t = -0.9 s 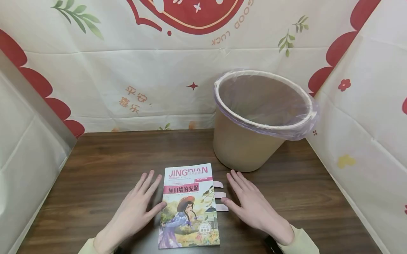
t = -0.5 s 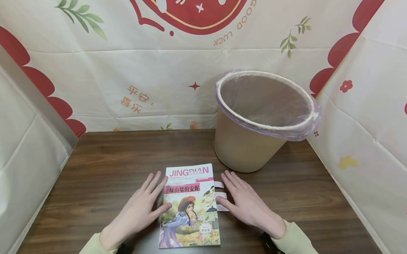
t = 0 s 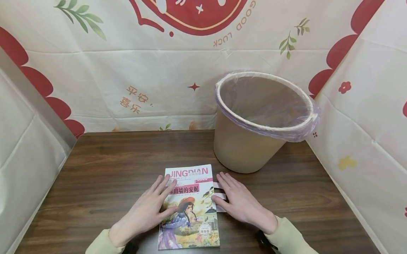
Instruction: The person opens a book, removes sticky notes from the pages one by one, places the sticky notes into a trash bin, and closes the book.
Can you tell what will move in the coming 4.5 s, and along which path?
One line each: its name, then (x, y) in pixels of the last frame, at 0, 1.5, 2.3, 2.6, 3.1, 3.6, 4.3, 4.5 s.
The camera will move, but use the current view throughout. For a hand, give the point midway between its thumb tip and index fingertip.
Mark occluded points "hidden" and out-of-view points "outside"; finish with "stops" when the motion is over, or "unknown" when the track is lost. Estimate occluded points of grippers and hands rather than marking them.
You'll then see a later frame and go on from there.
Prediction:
left hand: (184, 194) (197, 202) (197, 203) (197, 202) (200, 200) (202, 196) (203, 190) (204, 188)
right hand: (221, 185) (219, 181) (219, 185) (219, 184) (219, 183) (217, 180) (211, 177) (209, 176)

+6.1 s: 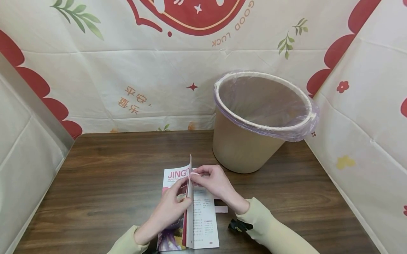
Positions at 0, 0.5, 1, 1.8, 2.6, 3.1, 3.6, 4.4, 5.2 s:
illustrated paperback book with pink tabs: (188, 207) (188, 207) (187, 207) (185, 205) (178, 205) (174, 205) (171, 206) (169, 206) (168, 207)
left hand: (197, 188) (196, 188) (193, 187) (178, 183) (160, 183) (152, 185) (144, 187) (139, 187) (136, 190)
right hand: (198, 176) (198, 175) (199, 175) (211, 177) (216, 177) (216, 178) (217, 177) (216, 181) (216, 182)

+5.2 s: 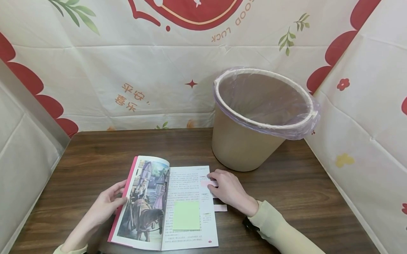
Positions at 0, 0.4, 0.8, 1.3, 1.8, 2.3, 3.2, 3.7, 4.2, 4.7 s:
green square sticky note: (187, 215) (187, 215) (187, 215) (187, 215) (187, 215) (187, 215) (187, 215) (187, 215) (180, 217) (180, 211)
right hand: (215, 181) (215, 181) (215, 181) (214, 181) (213, 182) (204, 193) (188, 220) (183, 223) (186, 224) (187, 223)

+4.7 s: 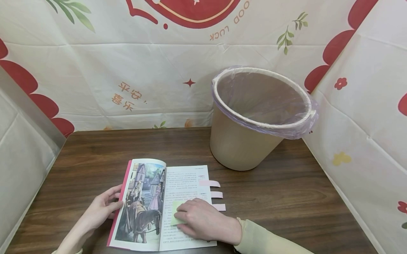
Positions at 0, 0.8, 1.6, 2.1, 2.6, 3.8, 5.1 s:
green square sticky note: (179, 212) (180, 208) (180, 207) (181, 207) (183, 208) (188, 206) (192, 204)
right hand: (185, 223) (190, 221) (189, 211) (191, 209) (193, 205) (197, 200) (200, 196)

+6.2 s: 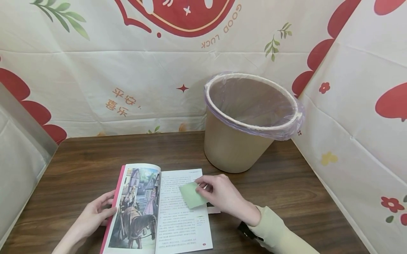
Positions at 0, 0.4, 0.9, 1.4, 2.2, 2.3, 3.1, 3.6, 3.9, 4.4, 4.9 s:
green square sticky note: (193, 195) (198, 186) (204, 176) (210, 168) (223, 142) (225, 138) (252, 92) (257, 84) (255, 81) (252, 83) (245, 91)
right hand: (203, 187) (208, 179) (214, 172) (221, 163) (236, 137) (239, 133) (265, 85) (270, 76) (266, 72) (260, 75) (253, 85)

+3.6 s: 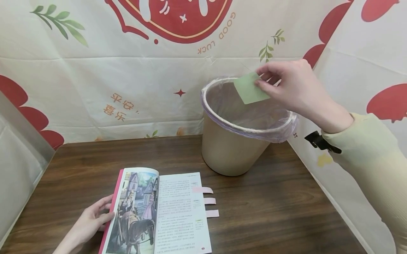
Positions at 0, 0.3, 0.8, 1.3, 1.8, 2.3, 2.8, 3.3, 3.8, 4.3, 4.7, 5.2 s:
green square sticky note: (251, 88) (250, 85) (247, 87) (241, 95) (241, 103) (243, 106) hidden hidden hidden hidden hidden hidden
right hand: (263, 80) (260, 76) (254, 79) (248, 89) (249, 96) (249, 99) (247, 99) (242, 96) (228, 117) (208, 160) (207, 174) (207, 184)

